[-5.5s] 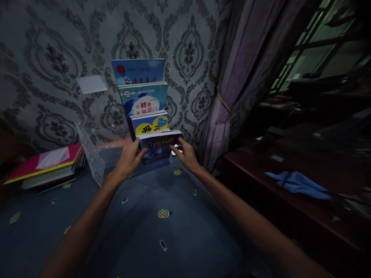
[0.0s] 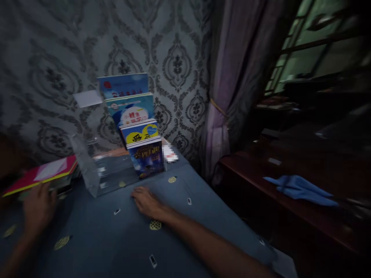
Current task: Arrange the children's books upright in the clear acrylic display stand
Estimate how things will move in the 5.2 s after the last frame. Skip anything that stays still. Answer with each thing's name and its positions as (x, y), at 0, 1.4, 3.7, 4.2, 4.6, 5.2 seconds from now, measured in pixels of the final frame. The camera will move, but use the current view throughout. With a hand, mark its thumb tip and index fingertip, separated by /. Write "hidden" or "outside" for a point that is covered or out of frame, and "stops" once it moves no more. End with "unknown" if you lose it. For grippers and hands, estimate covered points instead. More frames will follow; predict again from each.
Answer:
pink picture puzzle book: (45, 173) (40, 176) (47, 259) (68, 256) (85, 254) (114, 250)
left hand: (58, 189)/(62, 180) (58, 185)/(58, 177) outside/(28, 257) unknown
right hand: (135, 201)/(130, 200) (135, 197)/(129, 195) (133, 200)/(126, 199) (134, 202)/(128, 199) (133, 202)/(128, 200) (123, 206)/(115, 201)

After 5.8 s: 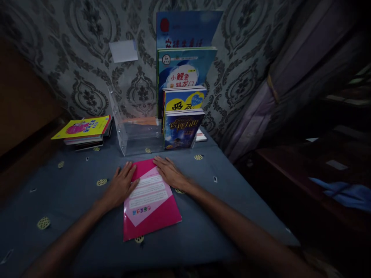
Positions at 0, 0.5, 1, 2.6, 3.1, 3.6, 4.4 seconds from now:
left hand: (138, 180)/(137, 166) (144, 183)/(144, 166) (173, 234)/(183, 207) (148, 173)/(152, 161) (165, 196)/(178, 184) (161, 178)/(170, 166) (161, 178)/(170, 166)
right hand: (157, 169)/(152, 162) (157, 168)/(152, 160) (155, 169)/(152, 161) (138, 252)/(127, 235) (143, 231)/(130, 232) (151, 219)/(142, 213) (168, 232)/(160, 215)

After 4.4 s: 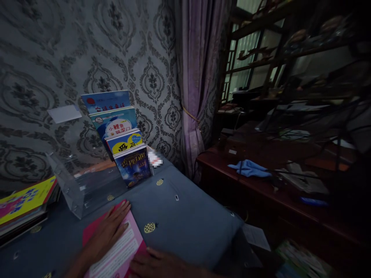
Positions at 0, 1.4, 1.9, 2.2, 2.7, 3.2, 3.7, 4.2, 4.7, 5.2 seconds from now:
pink picture puzzle book: (114, 244) (116, 267) outside outside (100, 261) (101, 231) (114, 240) stops
left hand: (126, 224)/(132, 205) outside/(109, 265) unknown
right hand: outside/(129, 277) outside unknown

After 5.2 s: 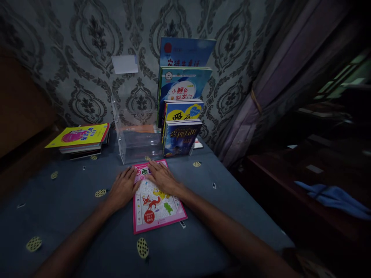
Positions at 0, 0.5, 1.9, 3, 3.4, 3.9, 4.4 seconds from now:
left hand: (139, 180)/(137, 170) (140, 179)/(140, 170) (158, 168)/(169, 163) (166, 186)/(176, 181) (175, 220)/(188, 214) (147, 251)/(165, 231) (131, 250)/(148, 232)
right hand: (145, 176)/(146, 166) (155, 173)/(156, 163) (176, 204)/(166, 193) (189, 241)/(176, 221) (190, 238)/(177, 224) (191, 238)/(177, 225) (180, 233)/(168, 227)

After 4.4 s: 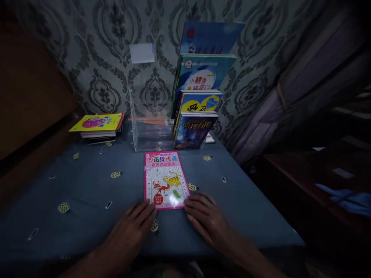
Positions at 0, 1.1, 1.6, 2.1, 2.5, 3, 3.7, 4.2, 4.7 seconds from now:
pink picture puzzle book: (166, 179) (168, 182) (167, 180) (167, 181) (175, 175) (170, 171) (166, 164) (153, 128) (145, 41)
left hand: (142, 224)/(158, 212) (152, 206)/(159, 204) (154, 175)/(153, 163) (161, 175)/(157, 165) (163, 169)/(153, 153) (150, 173)/(146, 163) (146, 163)/(148, 154) (133, 130)/(138, 125) (117, 62)/(122, 52)
right hand: (189, 215)/(178, 208) (171, 172)/(173, 160) (174, 190)/(174, 172) (176, 192)/(176, 173) (189, 174)/(179, 167) (190, 177)/(181, 166) (183, 158)/(177, 151) (172, 126)/(168, 130) (175, 50)/(171, 58)

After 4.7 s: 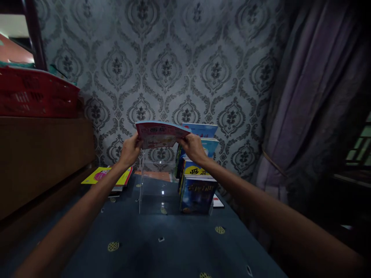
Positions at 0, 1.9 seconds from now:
left hand: (142, 142)/(146, 138) (150, 143)/(151, 142)
right hand: (178, 140)/(176, 143) (181, 125)/(176, 124)

